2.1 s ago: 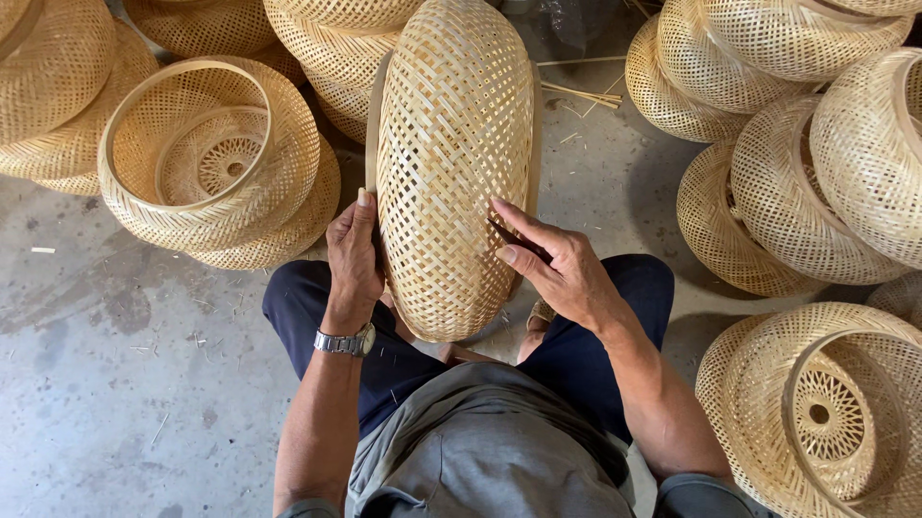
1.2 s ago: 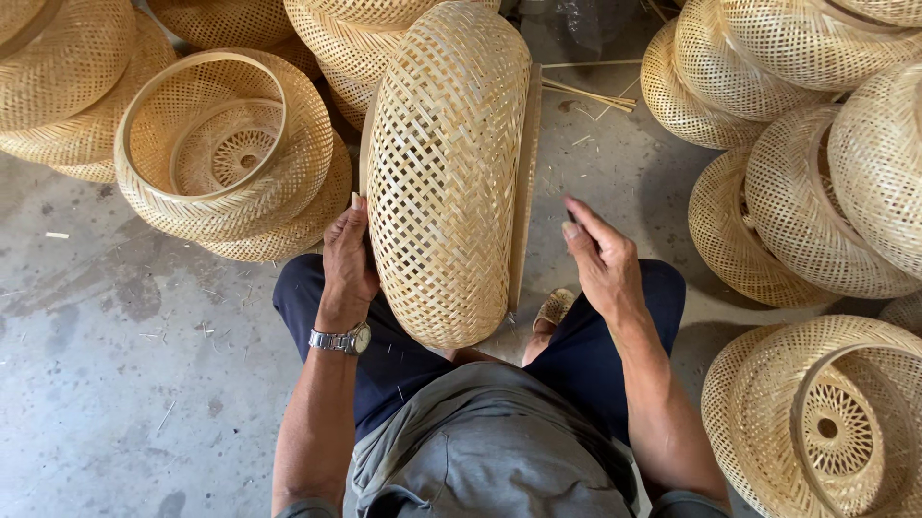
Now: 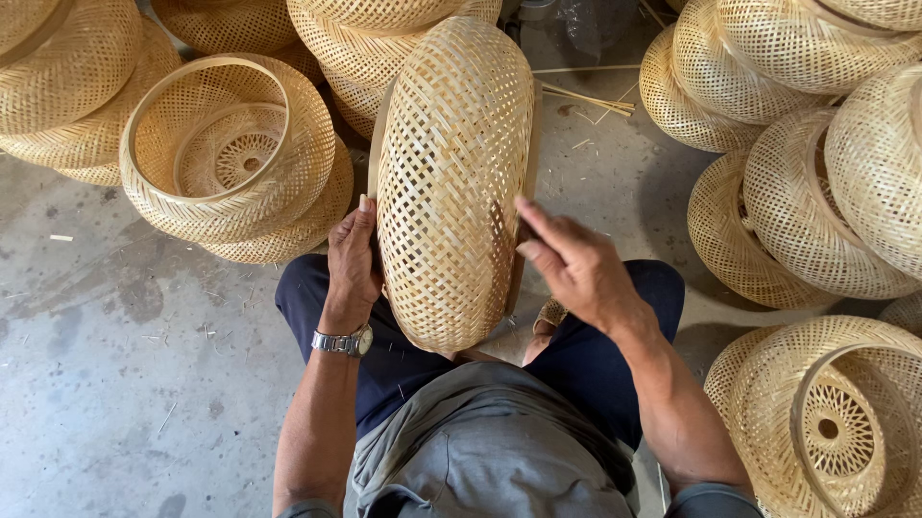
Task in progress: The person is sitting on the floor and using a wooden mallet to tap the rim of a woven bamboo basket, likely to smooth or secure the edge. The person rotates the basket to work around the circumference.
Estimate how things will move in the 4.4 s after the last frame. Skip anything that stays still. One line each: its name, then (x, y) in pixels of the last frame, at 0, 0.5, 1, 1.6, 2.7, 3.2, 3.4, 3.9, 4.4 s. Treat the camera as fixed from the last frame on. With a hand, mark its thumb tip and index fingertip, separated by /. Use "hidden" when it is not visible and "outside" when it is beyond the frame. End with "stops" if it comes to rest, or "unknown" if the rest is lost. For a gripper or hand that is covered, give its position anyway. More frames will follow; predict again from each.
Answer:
round woven bamboo basket: (454, 184) (459, 186) (452, 185) (457, 175) (475, 210) (503, 209) (520, 212) (519, 198) (491, 199)
knife with wooden handle: (555, 256) (606, 293) (599, 326) (550, 308) (567, 276) (585, 233) (604, 228) (613, 262) (579, 280)
left hand: (363, 206)/(385, 207) (370, 204)/(392, 207) (364, 201)/(385, 202) (357, 177)/(383, 180) (370, 174)/(405, 187) (416, 232)/(442, 231) (439, 224)/(460, 227) (451, 197)/(468, 196) (422, 164)/(441, 163)
right hand: (526, 250)/(521, 206) (508, 262)/(494, 219) (552, 229)/(539, 195) (512, 266)/(512, 260) (553, 220)/(549, 228) (573, 171)/(578, 179) (593, 161)/(599, 167) (609, 187)/(601, 198) (559, 224)/(553, 230)

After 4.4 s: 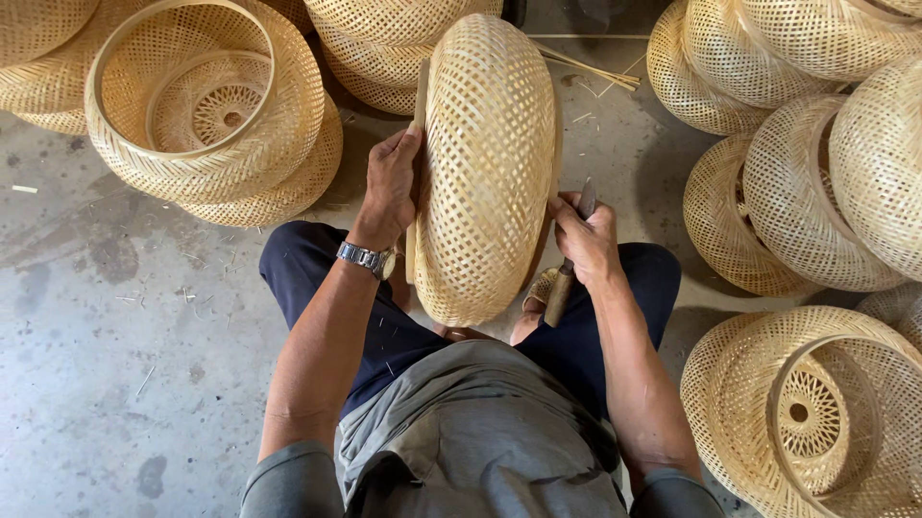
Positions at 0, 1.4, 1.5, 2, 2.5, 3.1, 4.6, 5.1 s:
round woven bamboo basket: (484, 170) (546, 93) (542, 76) (500, 101) (484, 116) (464, 128) outside (441, 56)
knife with wooden handle: (571, 259) (749, 216) (782, 222) outside (811, 109) (715, 240) (603, 239) (614, 225)
left hand: (413, 128)/(433, 128) (404, 100)/(430, 110) (403, 65)/(429, 89) (384, 6)/(415, 28) (382, 14)/(409, 45) (386, 38)/(402, 78) (284, 41)/(320, 12) (201, 169)/(234, 131)
right hand: (554, 201)/(547, 206) (738, 185)/(736, 100) (676, 180)/(684, 93) (597, 156)/(550, 39) (568, 140)/(514, 98) (547, 186)/(533, 130) (661, 140)/(629, 162) (633, 150)/(624, 142)

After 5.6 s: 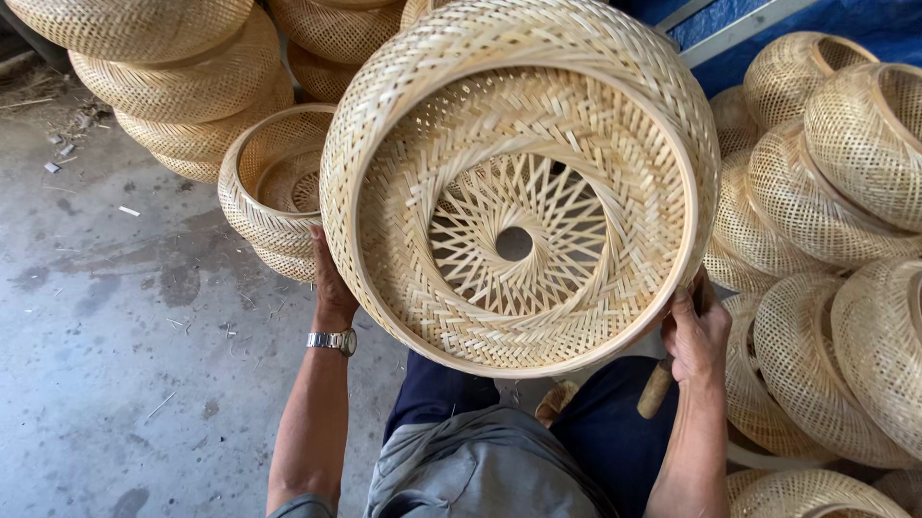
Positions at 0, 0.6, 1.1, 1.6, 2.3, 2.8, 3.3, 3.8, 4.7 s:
round woven bamboo basket: (519, 187) (509, 212) (503, 216) (498, 218) (510, 217) (509, 221) (485, 218) (479, 216) (480, 210)
knife with wooden handle: (668, 363) (671, 375) (671, 371) (654, 371) (657, 371) (650, 399) (613, 442) (634, 356) (587, 294)
left hand: (309, 231)/(345, 206) (315, 240)/(342, 220) (320, 253)/(337, 232) (321, 268)/(337, 243) (342, 268)/(325, 200) (375, 275)/(339, 196) (361, 271)/(331, 215) (362, 275)/(333, 217) (373, 284)/(319, 220)
right hand: (679, 287)/(682, 260) (667, 287)/(681, 256) (658, 292)/(682, 257) (643, 308)/(673, 269) (649, 328)/(679, 285) (679, 338)/(680, 311) (638, 383)/(619, 377) (612, 336)/(637, 295) (560, 228)/(592, 181)

